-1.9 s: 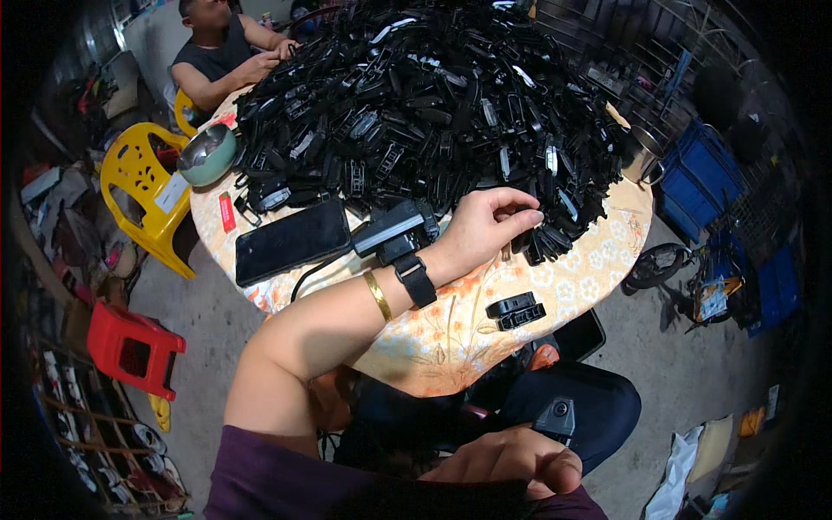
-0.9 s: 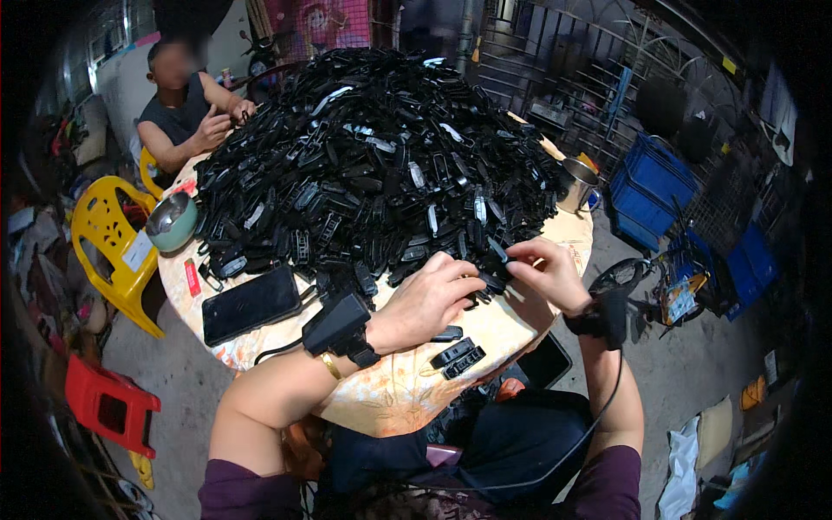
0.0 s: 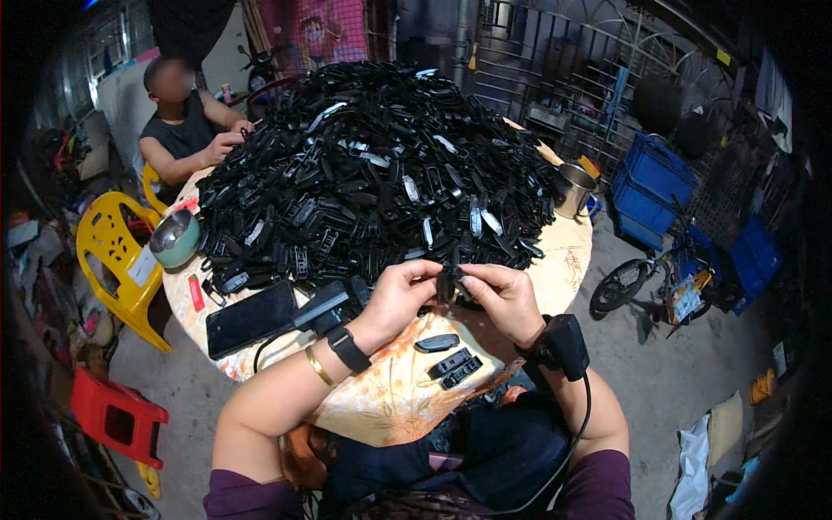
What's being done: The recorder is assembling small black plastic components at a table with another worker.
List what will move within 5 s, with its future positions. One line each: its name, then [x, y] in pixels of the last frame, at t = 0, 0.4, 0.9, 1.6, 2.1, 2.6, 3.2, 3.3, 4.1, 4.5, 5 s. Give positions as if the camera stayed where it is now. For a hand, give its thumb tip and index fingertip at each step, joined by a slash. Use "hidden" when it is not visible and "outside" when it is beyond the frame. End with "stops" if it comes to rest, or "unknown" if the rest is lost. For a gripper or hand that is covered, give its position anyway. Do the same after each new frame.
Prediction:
black oval plastic shell: [443, 285] [440, 284] [459, 282] [466, 342] [476, 355] stops
black oval plastic shell: hidden hidden hidden hidden [454, 309] [445, 284] [433, 272] [434, 271] [426, 266] [451, 275] [449, 272]
black plastic clip frame: hidden hidden hidden [469, 301] [470, 282] [479, 265] [458, 271] [460, 272] [469, 261] [476, 263] [457, 271]
left hand: [440, 280]/[449, 276] [436, 282]/[446, 273] [443, 278]/[453, 261] [470, 345]/[472, 330] [455, 319]/[459, 297] [443, 273]/[455, 278] [439, 274]/[440, 271] [437, 271]/[438, 266] [433, 276]/[430, 258] [448, 289]/[452, 269] [445, 284]/[449, 261]
right hand: [468, 280]/[460, 268] [460, 285]/[456, 273] [450, 293]/[456, 272] [485, 302]/[487, 290] [477, 291]/[470, 278] [485, 272]/[477, 250] [478, 268]/[467, 263] [477, 269]/[465, 265] [475, 270]/[474, 252] [488, 266]/[488, 253] [455, 294]/[460, 271]

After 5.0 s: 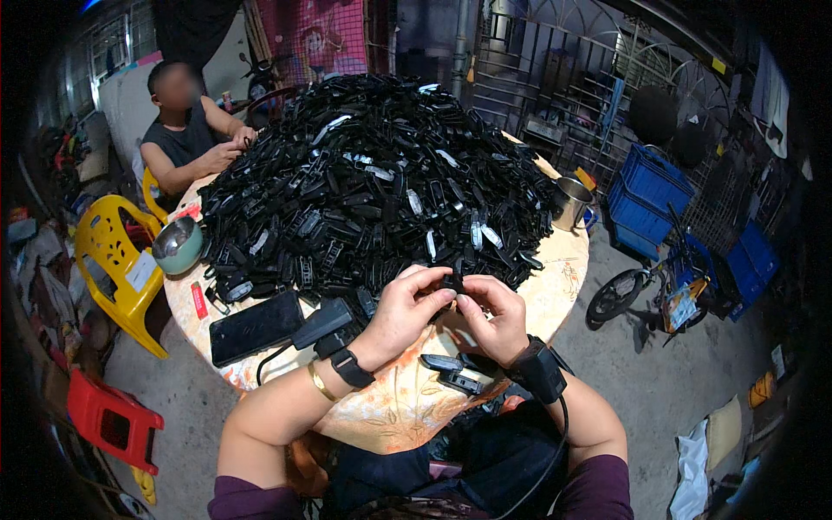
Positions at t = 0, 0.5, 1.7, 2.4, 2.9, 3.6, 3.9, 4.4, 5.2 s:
black oval plastic shell: [452, 283] [451, 291] [449, 347] stops
black oval plastic shell: hidden hidden [469, 310] [473, 319] [452, 281] [454, 285] [454, 291] [454, 309] [483, 349]
black plastic clip frame: hidden hidden [466, 272] [491, 263] [462, 279] hidden hidden hidden hidden
left hand: [448, 295]/[451, 273] [447, 291]/[452, 269] [428, 294]/[424, 275] [465, 326]/[474, 311] [447, 285]/[451, 264] [445, 284]/[453, 263] [445, 285]/[461, 275] [466, 313]/[476, 286] [419, 312]/[433, 302]
right hand: [457, 304]/[462, 282] [449, 308]/[460, 286] [481, 285]/[472, 270] [487, 272]/[484, 249] [469, 291]/[466, 276] [455, 296]/[470, 272] [447, 309]/[452, 297] [519, 264]/[520, 253] [517, 289]/[509, 281]

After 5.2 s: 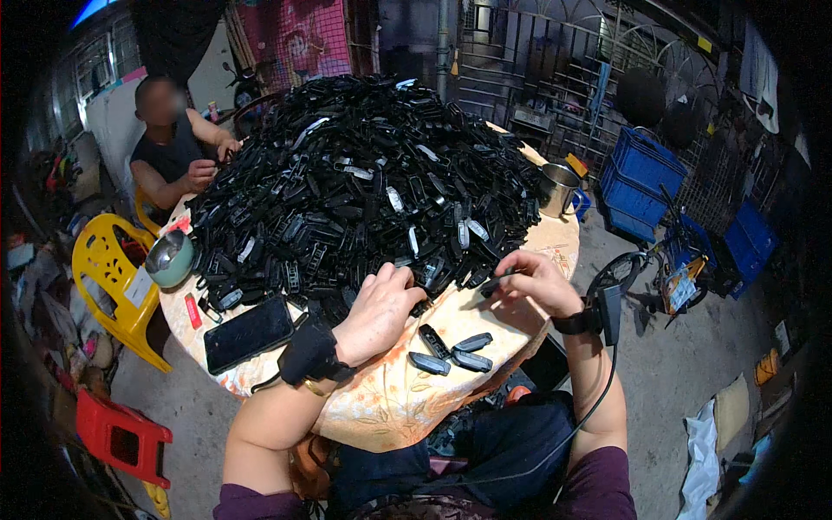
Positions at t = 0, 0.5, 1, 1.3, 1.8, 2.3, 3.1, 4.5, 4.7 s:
black oval plastic shell: [420, 305] [419, 304] [420, 291] [425, 285] [429, 283] [437, 281] [446, 341] hidden hidden
black plastic clip frame: [493, 285] [439, 291] [433, 290] [433, 282] [436, 278] hidden hidden hidden hidden
black plastic clip frame: hidden hidden hidden hidden hidden hidden [494, 286] [436, 279] [432, 276]
left hand: [406, 309]/[420, 298] [409, 312]/[417, 300] [412, 287]/[419, 278] [414, 270]/[428, 270] [424, 284]/[429, 263] [419, 274]/[431, 253] [459, 351]/[463, 324] [427, 289]/[434, 279] [425, 287]/[429, 271]
right hand: [504, 280]/[496, 272] [446, 296]/[439, 287] [444, 294]/[437, 285] [442, 285]/[437, 277] [448, 276]/[440, 275] [428, 298]/[427, 281] [501, 292]/[500, 274] [444, 291]/[443, 272] [440, 291]/[441, 275]

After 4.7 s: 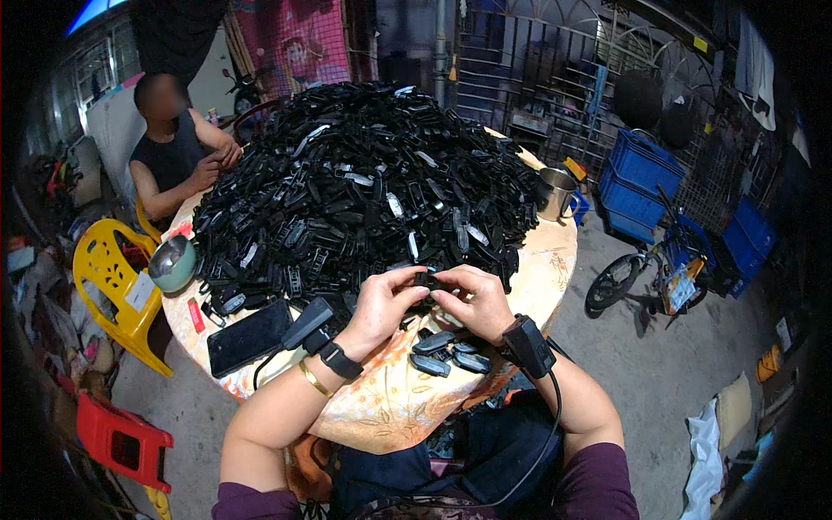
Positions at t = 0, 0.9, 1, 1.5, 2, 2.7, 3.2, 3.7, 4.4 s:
black oval plastic shell: [424, 281] [433, 287] [416, 281] [438, 338] [440, 341] [444, 352] stops
black plastic clip frame: hidden hidden [469, 328] [469, 328] [469, 328] [469, 328] [462, 331] [452, 280] [430, 276]
black oval plastic shell: hidden hidden hidden hidden hidden hidden [415, 306] [423, 305] [425, 280]
left hand: [424, 290]/[428, 274] [425, 280]/[439, 267] [425, 289]/[431, 262] [443, 323]/[443, 309] [447, 326]/[445, 311] [452, 332]/[450, 327] [396, 293]/[396, 287] [416, 315]/[410, 297] [421, 285]/[420, 263]
right hand: [439, 293]/[440, 278] [444, 308]/[443, 287] [520, 305]/[509, 291] [526, 429]/[524, 439] [523, 430]/[522, 439] [577, 399]/[570, 405] [475, 331]/[470, 318] [464, 291]/[456, 284] [440, 292]/[438, 265]

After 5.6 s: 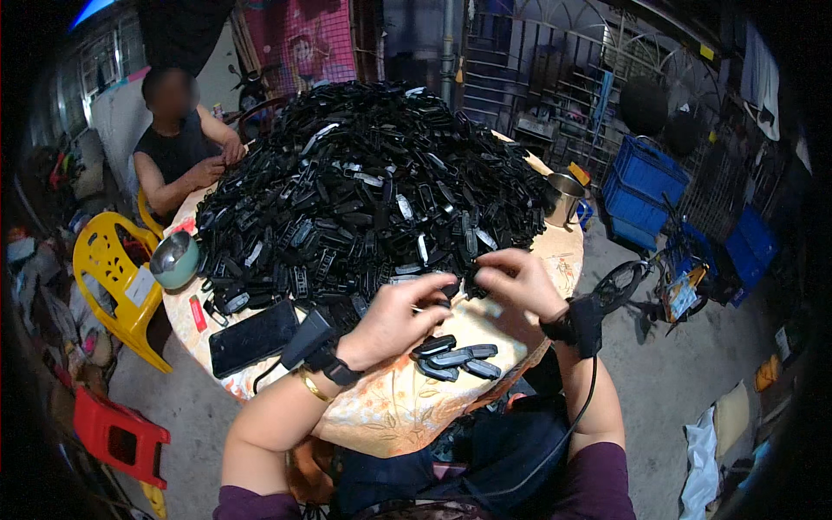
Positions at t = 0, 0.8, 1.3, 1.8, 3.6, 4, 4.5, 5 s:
black oval plastic shell: [438, 299] [448, 342] [448, 342] hidden hidden hidden hidden hidden
black oval plastic shell: hidden [445, 301] [442, 287] [439, 284] hidden hidden hidden hidden
black plastic clip frame: hidden [469, 280] [460, 281] [446, 283] hidden hidden hidden hidden
black oval plastic shell: hidden hidden hidden hidden [413, 292] [438, 282] [440, 283] [446, 287]
black plastic clip frame: hidden hidden hidden hidden [427, 285] [454, 271] [449, 290] hidden
left hand: [448, 312]/[454, 286] [436, 303]/[438, 290] [439, 287]/[446, 280] [437, 292]/[445, 274] [404, 293]/[405, 281] [436, 290]/[439, 268] [434, 291]/[439, 271] [434, 284]/[445, 269]
right hand: [482, 280]/[485, 267] [477, 278]/[470, 256] [469, 280]/[459, 268] [449, 288]/[451, 278] [439, 297]/[427, 282] [459, 279]/[452, 254] [455, 290]/[449, 284] [439, 304]/[441, 286]

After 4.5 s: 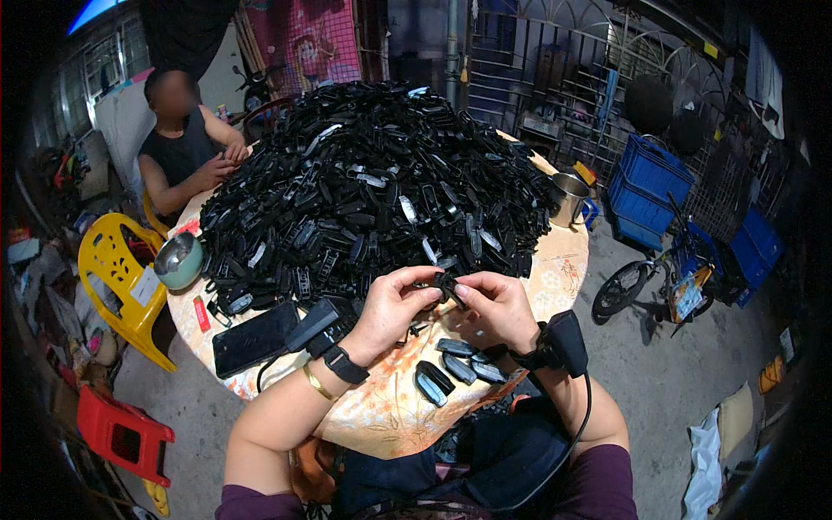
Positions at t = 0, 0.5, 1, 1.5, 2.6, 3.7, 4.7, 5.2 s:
black oval plastic shell: [443, 285] [448, 289] [453, 324] [454, 347] stops
black oval plastic shell: hidden hidden hidden [420, 294] [441, 280] [448, 321] [450, 334] [450, 334]
black plastic clip frame: hidden hidden hidden [434, 305] [449, 286] hidden hidden hidden
black oval plastic shell: hidden hidden hidden hidden hidden [395, 312] [426, 280] [434, 276]
black plastic clip frame: hidden hidden [403, 330] [403, 330] [403, 330] [403, 330] [439, 277] [440, 286]
left hand: [437, 292]/[442, 272] [437, 286]/[448, 270] [425, 276]/[430, 267] [422, 298]/[415, 292] [437, 288]/[442, 268] [413, 286]/[402, 274] [426, 289]/[424, 256] [426, 281]/[430, 257]
right hand: [458, 292]/[452, 285] [443, 305]/[445, 288] [454, 337]/[454, 319] [432, 315]/[437, 302] [457, 283]/[452, 270] [451, 336]/[454, 319] [451, 283]/[437, 267] [450, 284]/[439, 274]

